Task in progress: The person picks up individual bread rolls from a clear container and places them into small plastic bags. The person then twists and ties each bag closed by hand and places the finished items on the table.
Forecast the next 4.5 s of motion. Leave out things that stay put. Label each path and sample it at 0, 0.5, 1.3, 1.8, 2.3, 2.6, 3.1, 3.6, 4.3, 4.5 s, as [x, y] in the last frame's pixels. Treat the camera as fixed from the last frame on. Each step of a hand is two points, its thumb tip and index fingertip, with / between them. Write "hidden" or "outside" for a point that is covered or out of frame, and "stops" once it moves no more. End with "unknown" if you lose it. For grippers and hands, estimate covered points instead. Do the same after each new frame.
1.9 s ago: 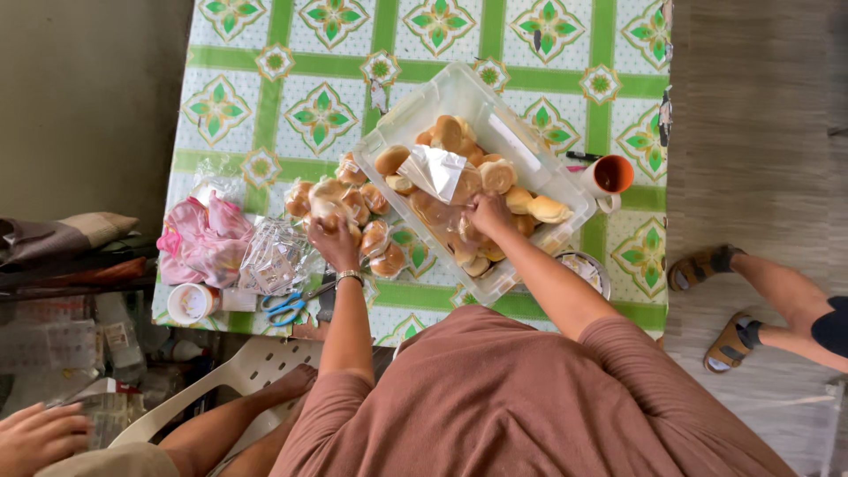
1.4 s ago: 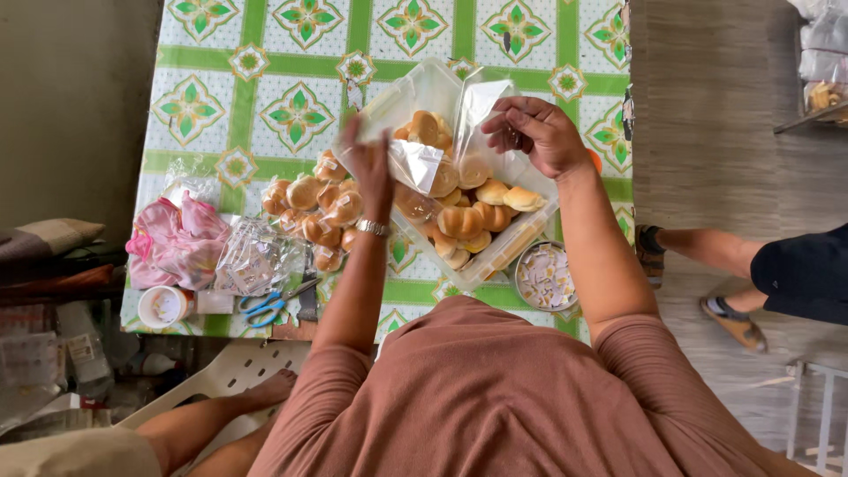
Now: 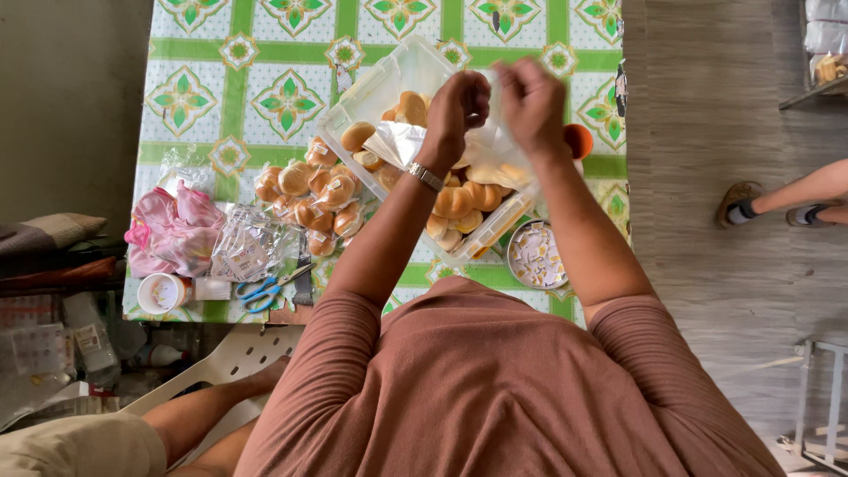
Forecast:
small clear plastic bag: [493, 139] [491, 148] [483, 139] [476, 131] [440, 131] [430, 132] [435, 137] [434, 136] [444, 134] [448, 143]
golden bread roll: hidden hidden hidden hidden [487, 178] [480, 180] [478, 187] [490, 178] [498, 102] [483, 108]
left hand: [471, 69]/[481, 86] [443, 58]/[453, 106] [473, 97]/[463, 90] [459, 111]/[463, 103] [415, 128]/[431, 86] [411, 125]/[419, 95] [410, 131]/[422, 106] [407, 135]/[421, 107] [418, 126]/[435, 99] [441, 127]/[451, 105]
right hand: [496, 68]/[505, 82] [459, 107]/[488, 126] [489, 72]/[516, 89] [488, 101]/[503, 95] [469, 145]/[464, 134] [462, 184]/[461, 154] [467, 178]/[466, 165] [481, 167]/[481, 162] [501, 121]/[513, 80] [487, 128]/[512, 81]

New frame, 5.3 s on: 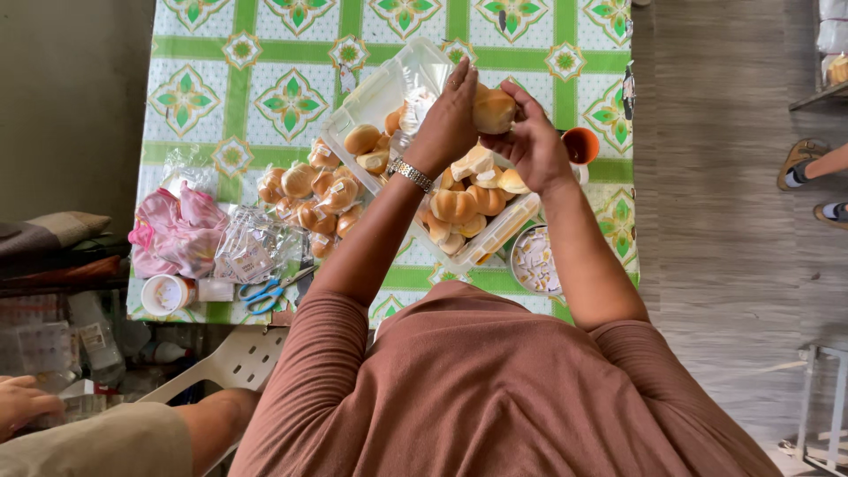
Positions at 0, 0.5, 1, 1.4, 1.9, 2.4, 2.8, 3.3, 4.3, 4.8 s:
small clear plastic bag: [427, 90] [492, 132] [491, 138] [474, 80] [506, 142] [495, 96] [486, 92] [476, 127] [492, 146] [476, 146]
golden bread roll: [493, 111] [523, 86] [516, 116] [518, 119] [531, 105] [514, 126] [490, 98] [477, 127] [490, 150] [476, 150]
left hand: [467, 121]/[476, 68] [477, 136]/[490, 82] [495, 136]/[501, 80] [495, 136]/[511, 80] [500, 142]/[511, 83] [491, 139]/[522, 83] [505, 142]/[536, 92] [512, 157]/[538, 100] [472, 136]/[499, 107] [462, 141]/[483, 105]
right hand: [513, 116]/[508, 88] [525, 120]/[548, 71] [502, 142]/[534, 101] [504, 140]/[525, 106] [541, 131]/[567, 101] [508, 147]/[518, 116] [524, 124]/[531, 104] [508, 139]/[514, 117] [526, 141]/[524, 128] [532, 261]/[539, 254]

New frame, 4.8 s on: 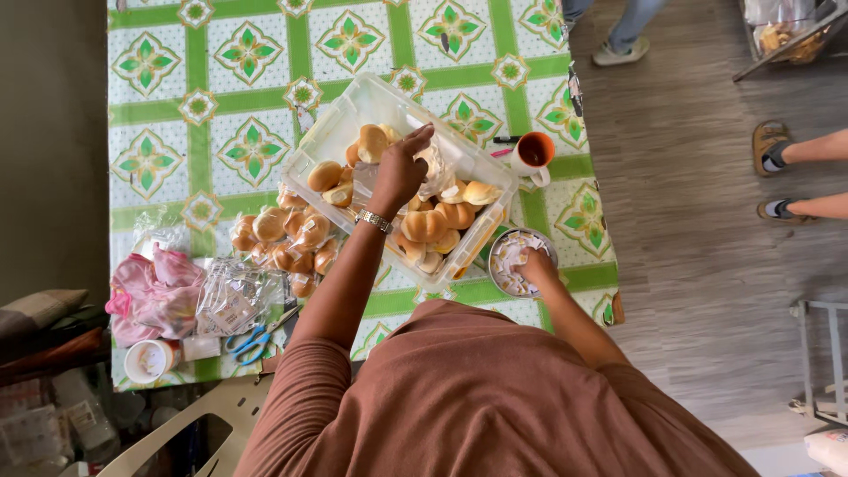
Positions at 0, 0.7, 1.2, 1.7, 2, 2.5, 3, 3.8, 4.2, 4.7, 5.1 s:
small clear plastic bag: [432, 166] [438, 165] [443, 170] [433, 184] [434, 162] [438, 171] [439, 188] [447, 161] [452, 155] [455, 163] [452, 170]
golden bread roll: [432, 170] [436, 168] [440, 172] [430, 187] [431, 176] [436, 177] [438, 193] [447, 167] [449, 163] [453, 172] [449, 174]
small white paper label: [519, 260] [544, 233] [529, 154] [444, 148] hidden hidden hidden hidden hidden hidden hidden
left hand: [417, 162]/[431, 126] [420, 164]/[436, 130] [422, 163]/[445, 129] [438, 165]/[455, 133] [408, 148]/[438, 139] [425, 131]/[415, 146] [418, 142]/[399, 151] [450, 148]/[450, 119] [451, 153]/[453, 121] [452, 149]/[452, 142] [448, 160]/[446, 157]
right hand: [512, 265]/[518, 257] [549, 228]/[548, 224] [541, 152]/[544, 139] [443, 162]/[440, 153] [446, 172]/[460, 157] [457, 126]/[469, 136] [484, 120]/[488, 129] [465, 136]/[460, 129] [456, 150]/[449, 144] [468, 129]/[468, 122] [461, 160]/[455, 156]

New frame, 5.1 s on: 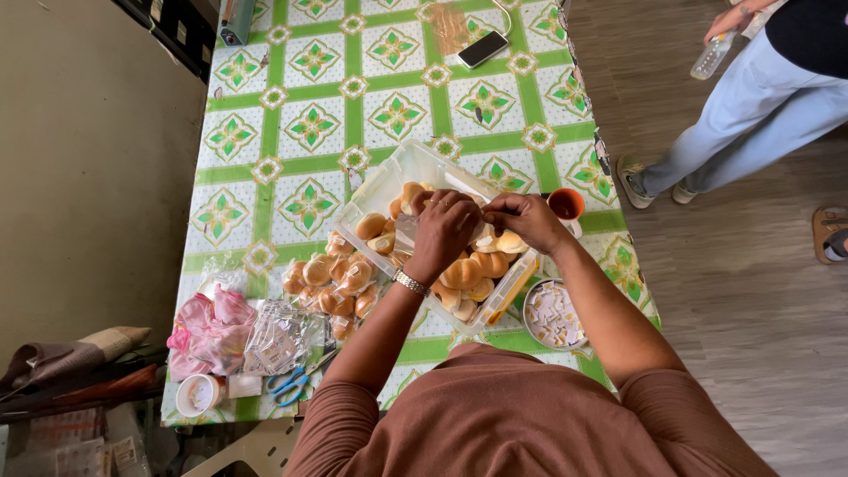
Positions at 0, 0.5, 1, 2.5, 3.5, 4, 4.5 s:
small clear plastic bag: [480, 225] [478, 222] [480, 224] [481, 225] [475, 222] [448, 227] [293, 301]
golden bread roll: [477, 229] [475, 227] [478, 229] [481, 233] [475, 228] [448, 222] [293, 299]
left hand: [476, 217]/[474, 214] [485, 227]/[476, 212] [465, 219]/[460, 219] [477, 218]/[475, 209] [475, 221]/[471, 219] [435, 234]/[438, 223] [307, 297]/[289, 306]
right hand: [487, 217]/[482, 214] [491, 208]/[485, 209] [493, 218]/[501, 219] [483, 207]/[481, 202] [488, 217]/[483, 213] [477, 225]/[476, 218] [465, 257]/[461, 249]

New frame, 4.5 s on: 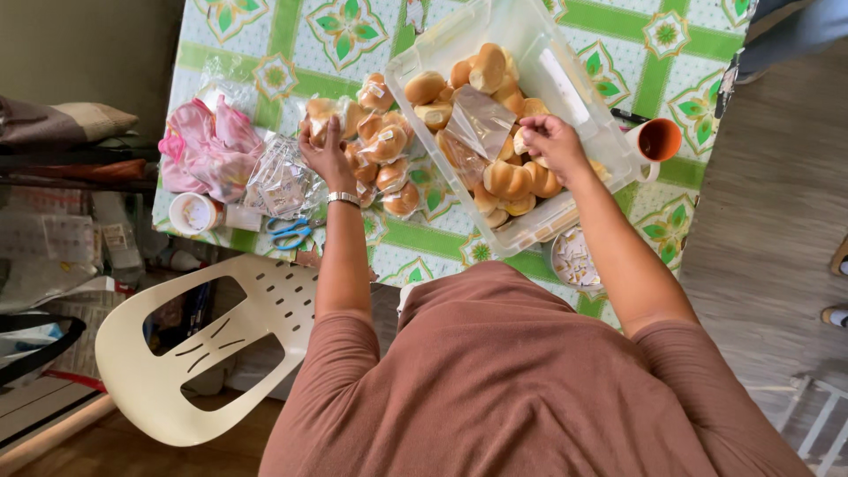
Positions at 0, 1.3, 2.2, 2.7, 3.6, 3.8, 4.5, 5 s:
small clear plastic bag: [322, 119] [358, 96] stops
golden bread roll: [322, 117] [358, 96] stops
small clear plastic bag: [477, 127] [565, 47] [653, 48] [632, 90] [606, 54] [606, 65] [608, 107] [612, 102]
left hand: [334, 121]/[311, 125] [465, 81]/[465, 74] [566, 40]/outside [556, 56]/outside outside outside/[537, 16] outside/[536, 18] [538, 2]/[544, 5]
right hand: [522, 134]/[521, 124] [569, 65]/[555, 53] [646, 11]/outside [586, 13]/outside outside [538, 22]/[545, 5] [541, 39]/outside [535, 35]/outside

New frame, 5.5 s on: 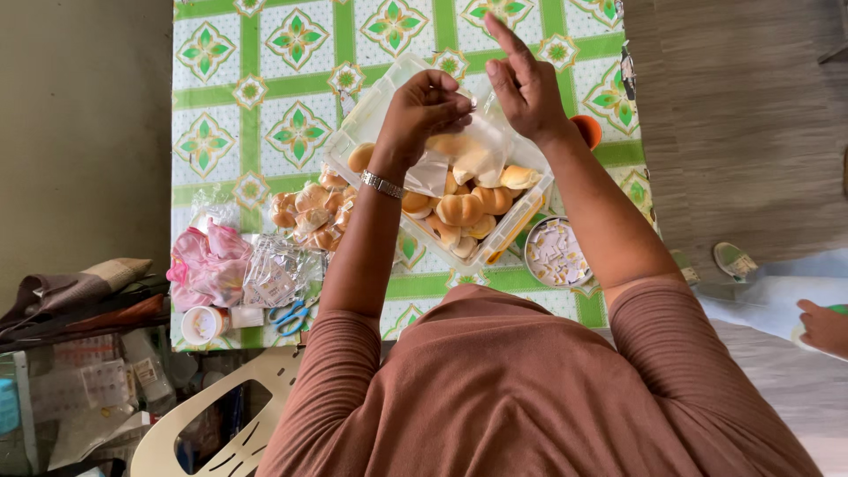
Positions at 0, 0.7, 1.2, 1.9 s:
small clear plastic bag: [478, 146] [474, 147] [501, 151] [489, 154]
left hand: [455, 95]/[450, 87] [478, 119]/[462, 112] [501, 123]/[489, 115] [493, 126]/[479, 99]
right hand: [493, 69]/[498, 22] [488, 108]/[482, 111] [514, 91]/[497, 89] [493, 120]/[497, 123]

